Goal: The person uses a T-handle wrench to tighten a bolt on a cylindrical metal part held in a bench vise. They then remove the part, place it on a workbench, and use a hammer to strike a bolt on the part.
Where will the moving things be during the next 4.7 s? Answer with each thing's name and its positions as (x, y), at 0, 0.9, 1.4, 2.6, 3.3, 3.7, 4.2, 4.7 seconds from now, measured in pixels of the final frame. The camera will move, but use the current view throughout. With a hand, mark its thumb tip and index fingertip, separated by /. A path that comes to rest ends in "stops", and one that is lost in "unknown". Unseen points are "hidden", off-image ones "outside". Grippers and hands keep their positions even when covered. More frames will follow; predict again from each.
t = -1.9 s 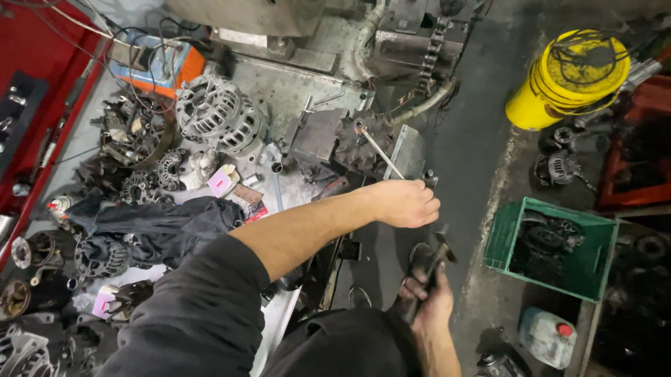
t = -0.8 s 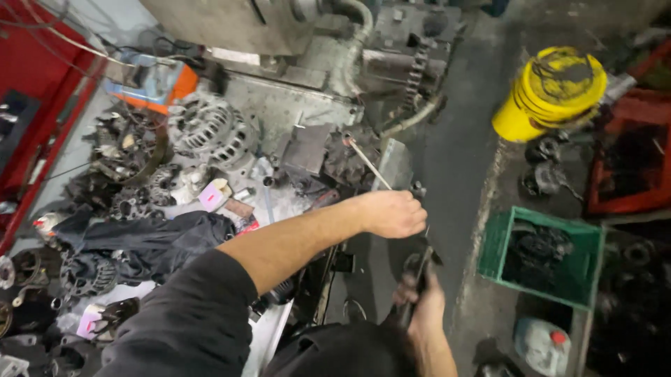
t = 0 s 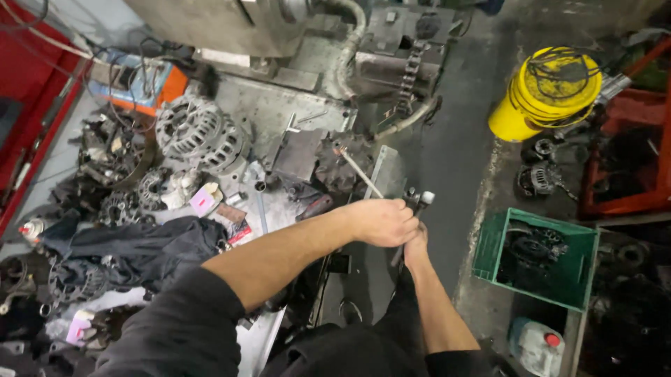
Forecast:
steel-headed hammer: (413, 222) (440, 295) (406, 303) (409, 277) (431, 291) (401, 284) (425, 282) (425, 285)
right hand: (411, 220)/(401, 217) (432, 287)/(432, 282) (424, 281)/(406, 284) (424, 262)/(409, 269) (447, 278)/(432, 280) (415, 271)/(396, 278) (447, 267)/(424, 275) (445, 263)/(429, 271)

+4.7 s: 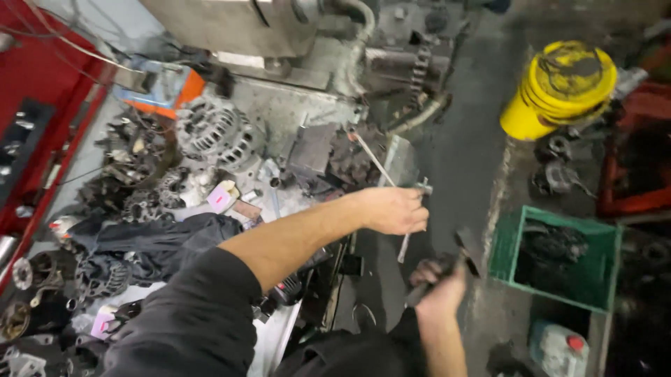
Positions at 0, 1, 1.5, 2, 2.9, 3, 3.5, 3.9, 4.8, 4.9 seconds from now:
steel-headed hammer: (442, 274) (430, 268) (439, 279) (438, 279) (438, 276) (437, 275) (437, 276) (435, 277) (420, 274) (427, 278)
left hand: (414, 225)/(411, 217) (415, 222)/(412, 217) (416, 223)/(417, 217) (419, 230)/(421, 225) (412, 229)/(412, 223) (415, 229)/(417, 222) (415, 222)/(416, 216) (419, 225)/(427, 217) stops
right hand: (464, 252)/(446, 260) (444, 256)/(428, 262) (456, 262)/(440, 271) (454, 262)/(439, 271) (455, 264)/(433, 265) (453, 263)/(432, 263) (449, 263)/(435, 267) (451, 265)/(436, 271) (440, 262)/(419, 267) (449, 264)/(428, 267)

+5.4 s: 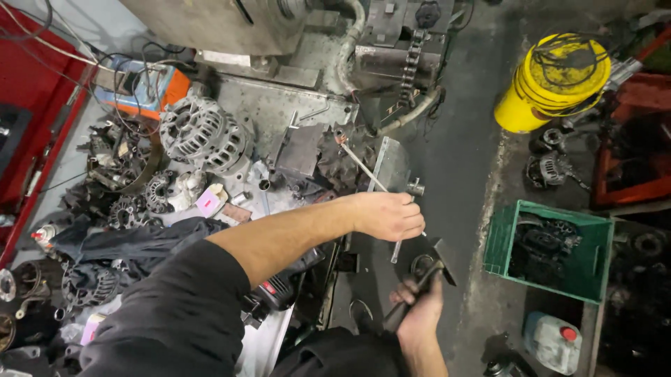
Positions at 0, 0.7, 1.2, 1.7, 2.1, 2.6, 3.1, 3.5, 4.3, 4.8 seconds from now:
steel-headed hammer: (421, 283) (421, 290) (446, 287) (448, 289) (439, 289) (456, 284) (449, 279) (445, 270) (430, 234) (418, 203)
long steel chisel rod: (384, 190) (393, 188) (381, 175) (399, 192) (397, 190) (394, 185) (393, 187) (404, 199) (358, 325) (380, 235)
left hand: (407, 232)/(415, 224) (417, 236)/(426, 230) (411, 219)/(423, 208) (428, 237)/(441, 227) (426, 234)/(440, 224) (424, 229)/(429, 219) (423, 230)/(426, 223) (432, 255)/(443, 251) outside/(370, 374) (357, 300)/(360, 263)
right hand: (438, 272)/(421, 272) (435, 271)/(420, 277) (462, 271)/(445, 280) (463, 271)/(448, 281) (453, 273)/(438, 280) (473, 275)/(455, 278) (466, 265)/(442, 274) (464, 258)/(445, 260) unknown

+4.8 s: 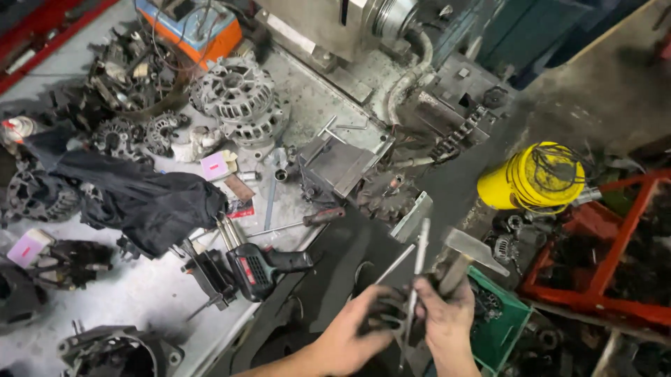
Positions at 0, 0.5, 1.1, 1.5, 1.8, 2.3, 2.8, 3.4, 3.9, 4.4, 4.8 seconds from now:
steel-headed hammer: (455, 274) (438, 244) (423, 234) (406, 225) (412, 228) (410, 230) (455, 158) (347, 126) (342, 138) stops
long steel chisel rod: (415, 288) (410, 279) (392, 276) (384, 270) (381, 265) (382, 268) (387, 265) (268, 252) (228, 229) (229, 225) (237, 229)
left hand: (393, 342)/(403, 311) (416, 283)/(415, 269) (392, 283)/(402, 289) (380, 276)/(390, 295) (380, 277)/(387, 296) (381, 280)/(386, 296) (391, 291)/(391, 310) (274, 253)/(268, 255) (233, 243)/(221, 249) (234, 239)/(221, 245) (319, 243)/(306, 241)
right hand: (420, 281)/(435, 273) (402, 263)/(419, 257) (393, 242)/(405, 239) (381, 231)/(395, 232) (379, 232)/(394, 232) (379, 233)/(394, 234) (442, 161)/(455, 157) (353, 138)/(353, 119) (373, 134)/(377, 117) (428, 187)/(427, 187) (424, 208)/(420, 202)

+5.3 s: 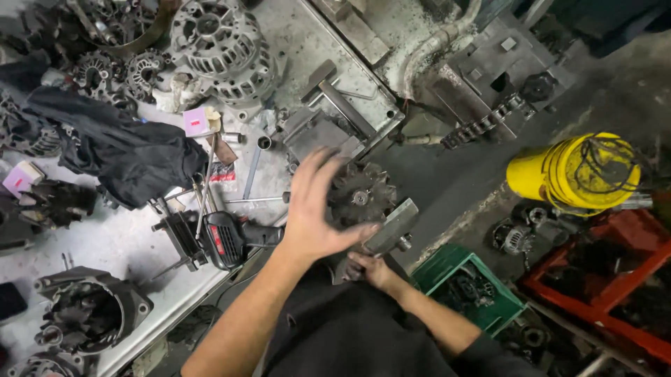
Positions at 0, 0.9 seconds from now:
steel vise handle bar: (375, 257) (414, 258)
left hand: (373, 227)/(341, 161) (365, 235)/(379, 154)
right hand: (353, 262)/(347, 261) (434, 273)/(417, 275)

